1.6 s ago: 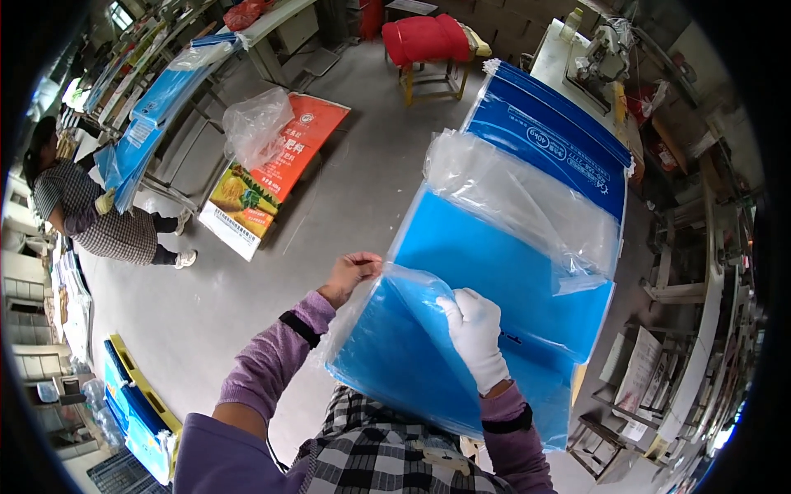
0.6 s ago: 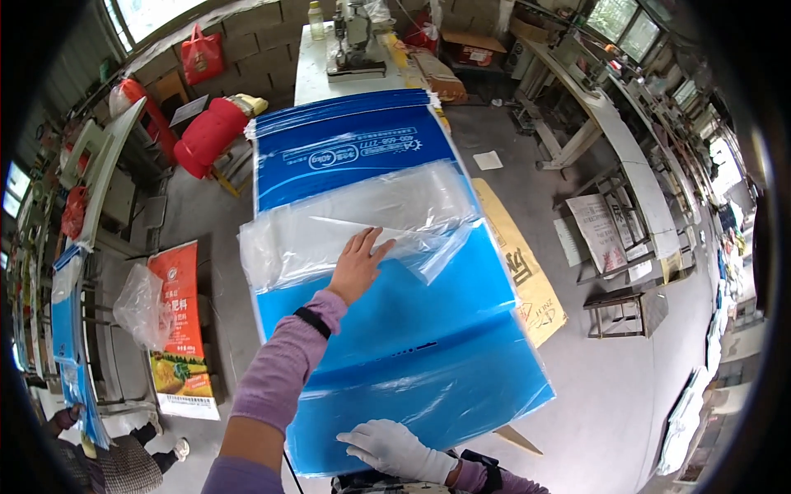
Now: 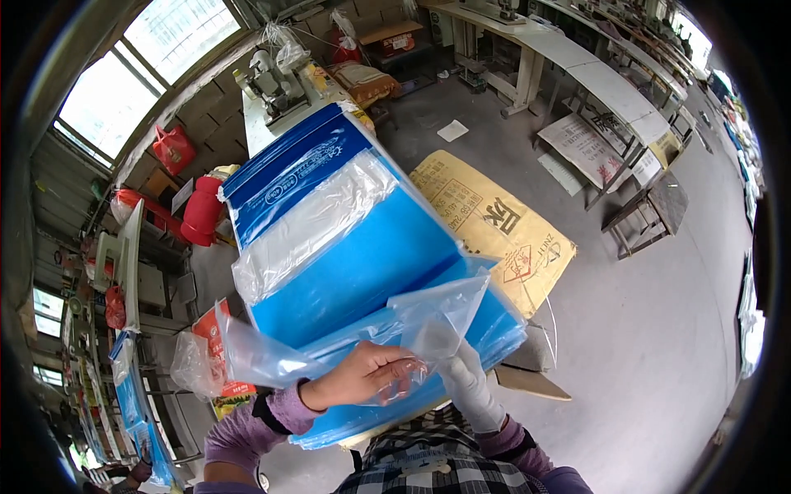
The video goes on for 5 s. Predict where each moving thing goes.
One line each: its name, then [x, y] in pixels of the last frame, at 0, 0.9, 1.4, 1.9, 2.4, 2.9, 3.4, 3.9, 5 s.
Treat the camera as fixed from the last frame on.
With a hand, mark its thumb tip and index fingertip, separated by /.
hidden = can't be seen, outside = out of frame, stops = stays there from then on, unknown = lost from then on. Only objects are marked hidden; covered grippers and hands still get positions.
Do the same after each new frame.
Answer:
blue woven sack: [365, 290] [365, 290] [365, 290] [365, 290] [365, 290] [365, 290] [365, 290] [367, 288] [361, 317]
clear plastic liner bag: [358, 340] [433, 401] [434, 403] [408, 368] [420, 336] [401, 323] [404, 320] [401, 335] [372, 374]
left hand: [414, 363]/[418, 370] [476, 396]/[456, 401] [461, 394]/[435, 398] [412, 334]/[421, 292] [427, 275]/[431, 267] [427, 289]/[419, 300] [403, 264]/[407, 256] [337, 332]/[346, 312] [302, 423]/[276, 423]
right hand: [451, 360]/[429, 328] [489, 411]/[494, 394] [482, 389]/[486, 389] [489, 341]/[484, 312] [508, 282]/[494, 290] [482, 246]/[474, 251] [492, 263]/[494, 255] [486, 269]/[486, 269] [502, 263]/[503, 266]

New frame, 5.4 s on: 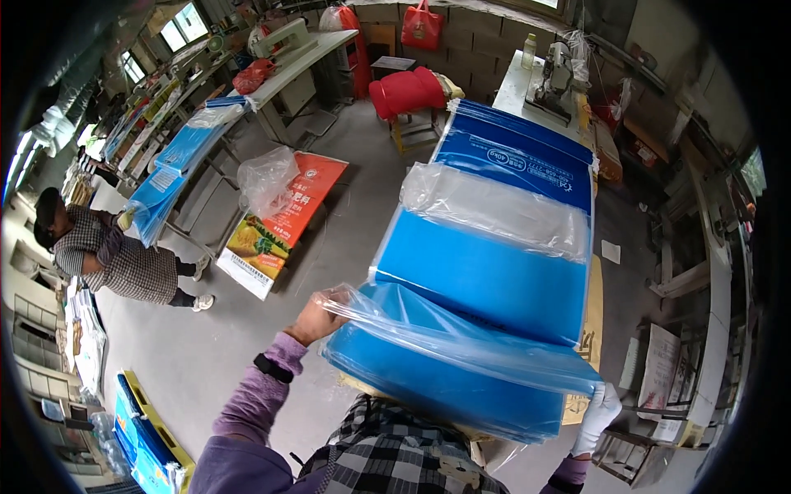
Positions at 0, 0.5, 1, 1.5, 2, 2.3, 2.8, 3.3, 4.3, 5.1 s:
blue woven sack: [470, 303] [463, 302] [468, 310] [472, 318] [488, 316] [500, 322] [511, 301] [484, 304] [489, 299] [477, 303]
clear plastic liner bag: [457, 343] [446, 316] [455, 337] [467, 351] [507, 388] [520, 401] [551, 383] [530, 379] [496, 311] [475, 329]
left hand: [348, 311]/[351, 301] [336, 304]/[338, 300] [354, 268]/[361, 278] [362, 280]/[367, 287] [505, 365]/[510, 354] [556, 398]/[571, 392] [572, 362]/[569, 363] [566, 340]/[560, 335] [410, 282]/[411, 281] [359, 261]/[364, 266]
right hand: [602, 382]/[598, 390] [614, 369]/[608, 379] [588, 394]/[587, 381] [570, 412]/[573, 398] [557, 423]/[568, 408] [556, 423]/[551, 422] [566, 418]/[572, 402] [560, 420]/[555, 411] [607, 360]/[605, 352] [596, 389]/[592, 384]

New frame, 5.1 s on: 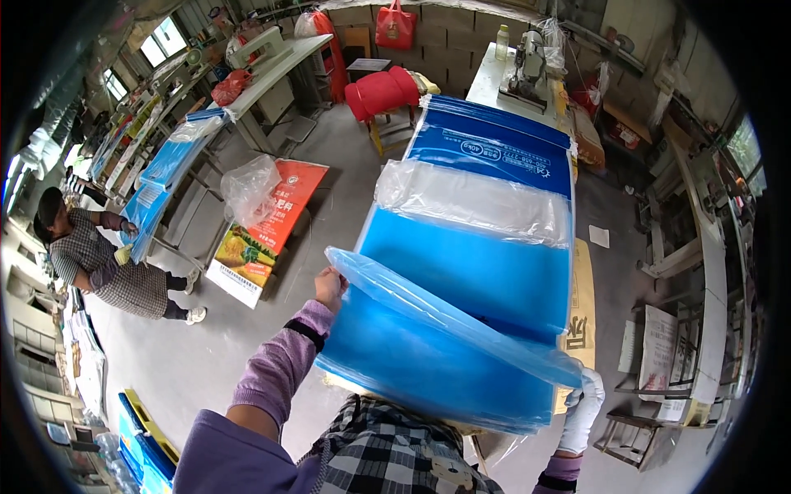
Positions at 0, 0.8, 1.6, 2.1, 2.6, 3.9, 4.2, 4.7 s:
blue woven sack: [457, 296] [449, 318] [457, 303] stops
clear plastic liner bag: [451, 321] [440, 367] [428, 348] stops
clear plastic liner bag: [472, 201] [472, 201] [473, 210] [465, 219] [466, 359] [472, 403] [448, 395] [435, 387]
left hand: [338, 263]/[343, 267] [319, 327]/[350, 315] [384, 213]/[378, 203] [388, 212]/[404, 200] [301, 401]/[311, 404] [506, 431]/[506, 431] [510, 421]/[501, 420] [522, 425]/[517, 423]
right hand: [587, 375]/[583, 370] [552, 417]/[551, 405] [561, 467]/[581, 455] [568, 415]/[579, 399] [479, 359]/[489, 349] [568, 406]/[562, 411] [596, 414]/[597, 409] [529, 438]/[526, 436]

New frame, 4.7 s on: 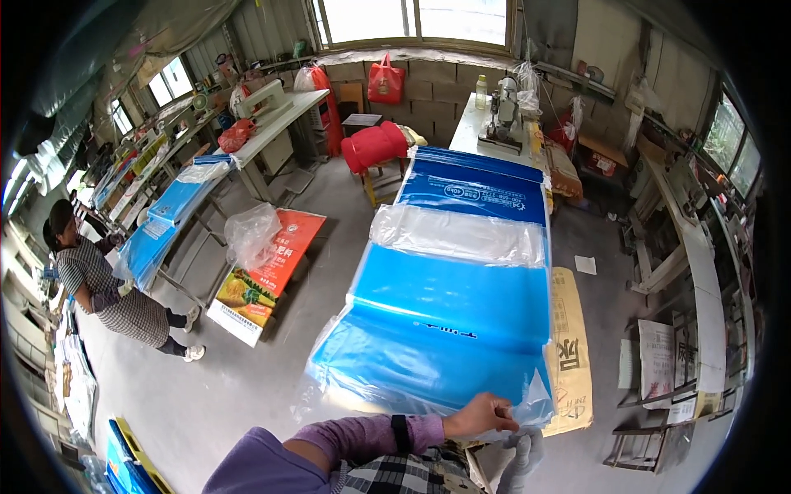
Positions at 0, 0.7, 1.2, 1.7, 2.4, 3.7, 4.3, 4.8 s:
clear plastic liner bag: [433, 405] [484, 397] [491, 383] [504, 368] [513, 351] [435, 366] [447, 341] [441, 332]
left hand: [517, 422]/[512, 422] [512, 364]/[512, 375] [510, 345]/[528, 337] [521, 332]/[532, 333] [521, 326]/[522, 324] [323, 364]/[324, 345] [326, 331]/[327, 318] [328, 313]/[328, 304]
right hand: [526, 434]/[524, 435] [539, 409]/[536, 401] [524, 415]/[556, 387] [562, 391]/[559, 381] [562, 366]/[569, 361] [577, 356]/[572, 360] [580, 353]/[575, 356] [583, 339]/[575, 345]

